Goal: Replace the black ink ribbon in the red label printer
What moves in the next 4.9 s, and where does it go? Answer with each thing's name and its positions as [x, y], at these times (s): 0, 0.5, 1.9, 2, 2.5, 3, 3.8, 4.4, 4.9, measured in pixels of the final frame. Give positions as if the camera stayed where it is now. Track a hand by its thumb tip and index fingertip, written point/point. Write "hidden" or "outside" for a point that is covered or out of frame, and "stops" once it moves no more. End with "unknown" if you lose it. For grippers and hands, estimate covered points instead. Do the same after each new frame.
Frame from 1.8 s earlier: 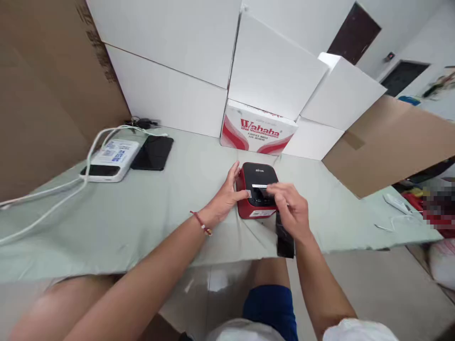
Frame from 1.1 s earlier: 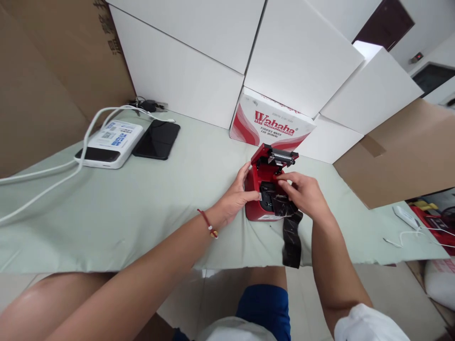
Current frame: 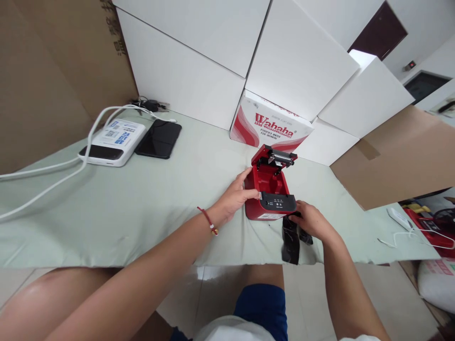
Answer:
black ink ribbon roll: [306, 233] [306, 233] [306, 233] [306, 233] [306, 233] [306, 233] [306, 233] [301, 200] [277, 197]
black ink ribbon roll: [291, 237] [282, 193] [278, 201] [278, 201] [278, 201] [280, 198] [285, 239] stops
left hand: [261, 195]/[255, 166] [260, 195]/[256, 166] [257, 179]/[268, 185] [261, 186]/[268, 186] [258, 193]/[256, 159] [261, 193]/[258, 169] stops
right hand: [291, 215]/[284, 211] [285, 186]/[272, 180] [289, 191]/[275, 192] [287, 192]/[275, 192] [286, 220]/[277, 214] [272, 188]/[265, 181] [303, 202]/[297, 195] [306, 194]/[295, 187] [270, 190]/[264, 193]

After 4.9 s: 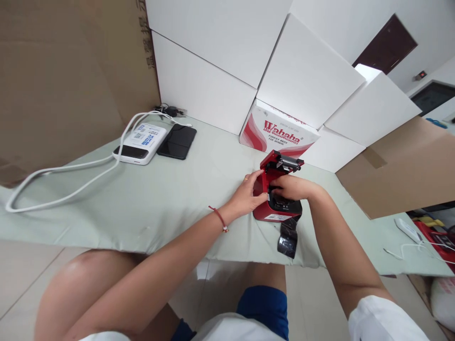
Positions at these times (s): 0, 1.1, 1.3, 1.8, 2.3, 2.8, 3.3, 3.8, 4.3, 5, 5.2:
black ink ribbon roll: [283, 199] [289, 203] [289, 203] [289, 203] [285, 199] [307, 197] [307, 228] stops
black ink ribbon roll: [288, 238] [288, 238] [288, 238] [288, 238] [288, 238] [288, 238] [288, 236] [294, 199] [284, 202] stops
left hand: [266, 195]/[265, 171] [280, 208]/[284, 199] [267, 189]/[272, 175] [269, 198]/[259, 166] [270, 198]/[261, 170] [270, 197]/[264, 173] [268, 197]/[263, 172] [270, 198]/[266, 174] [269, 198]/[264, 172] [270, 197]/[264, 173] [269, 195]/[261, 170]
right hand: [276, 193]/[270, 195] [295, 192]/[283, 194] [295, 192]/[283, 195] [288, 219]/[281, 208] [282, 187]/[276, 185] [317, 192]/[311, 187] [293, 212]/[289, 210] [299, 191]/[292, 184] [280, 187]/[270, 184] [297, 155]/[294, 148] [291, 166]/[285, 161]

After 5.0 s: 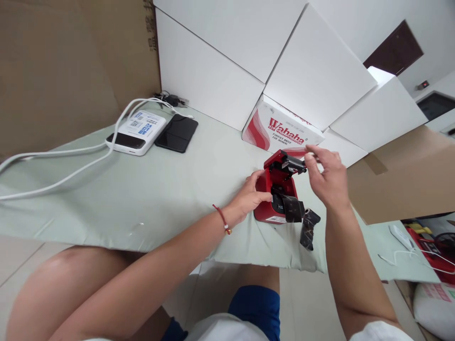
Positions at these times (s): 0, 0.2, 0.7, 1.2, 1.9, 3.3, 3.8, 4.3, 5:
black ink ribbon roll: [309, 228] [309, 228] [309, 228] [309, 228] [309, 228] [326, 199] [321, 203] [289, 197] [294, 205]
black ink ribbon roll: [290, 206] [290, 206] [290, 206] [290, 206] [293, 204] [292, 243] stops
left hand: [273, 198]/[267, 172] [272, 196]/[264, 169] [269, 183]/[276, 185] [272, 199]/[267, 163] [271, 199]/[268, 169] [270, 198]/[269, 175] [270, 191]/[269, 177] [292, 223]/[294, 214] [290, 221]/[296, 221]
right hand: [305, 156]/[301, 149] [297, 167]/[290, 162] [297, 193]/[283, 193] [298, 219]/[288, 213] [282, 192]/[274, 185] [329, 204]/[320, 190] [321, 204]/[301, 191] [282, 189]/[274, 184] [292, 169]/[287, 164]

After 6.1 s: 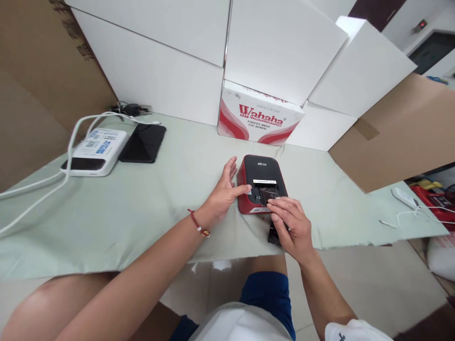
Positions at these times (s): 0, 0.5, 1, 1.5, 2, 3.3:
black ink ribbon roll: [267, 195] [267, 188] [285, 180] [296, 217] stops
black ink ribbon roll: [274, 234] [274, 234] [274, 234] [281, 223] [293, 207] [248, 199]
left hand: [250, 185]/[237, 155] [253, 185]/[244, 157] [253, 185]/[248, 164] [257, 196]/[258, 175] [255, 210]/[256, 193] [241, 218]/[253, 214]
right hand: [274, 214]/[262, 207] [269, 175]/[262, 176] [287, 174]/[286, 174] [290, 198]/[286, 192] [301, 201]/[298, 195] [260, 148]/[252, 138]

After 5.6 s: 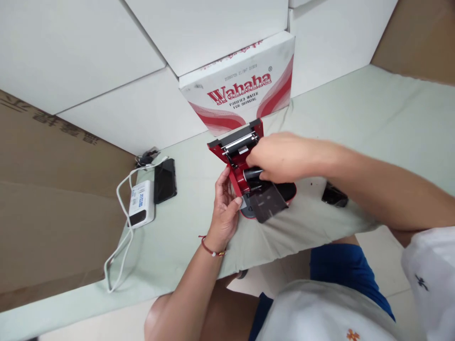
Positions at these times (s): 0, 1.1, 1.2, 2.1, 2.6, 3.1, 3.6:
black ink ribbon roll: [334, 195] [295, 175] [287, 182] [259, 195] stops
black ink ribbon roll: [262, 189] [310, 192] stops
left hand: [241, 197]/[228, 167] [238, 197]/[226, 171] [239, 197]/[226, 171] [256, 217]/[264, 212] stops
right hand: [266, 171]/[258, 170] [300, 161]/[298, 152] [290, 169]/[288, 162] [257, 177]/[257, 181] [252, 178]/[248, 178] [258, 178]/[249, 178] [257, 177]/[247, 176]

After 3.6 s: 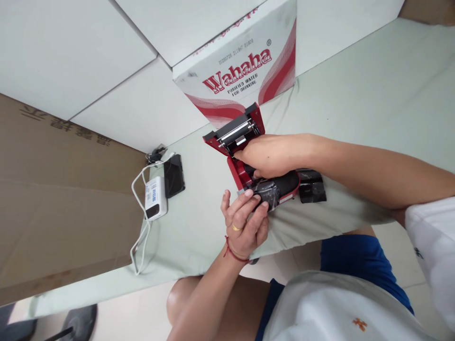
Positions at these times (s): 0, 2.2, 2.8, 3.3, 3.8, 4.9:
black ink ribbon roll: [264, 187] [262, 197] [261, 184] [259, 183] [286, 144] hidden
black ink ribbon roll: [311, 187] [311, 187] [311, 187] [311, 187] [311, 187] [262, 178]
left hand: [259, 211]/[268, 206] [246, 191]/[207, 156] [243, 191]/[225, 162] stops
right hand: [259, 169]/[249, 168] [284, 188]/[298, 192] [261, 162]/[258, 162] [265, 159]/[255, 160] [289, 127]/[289, 125] [263, 154]/[260, 155]

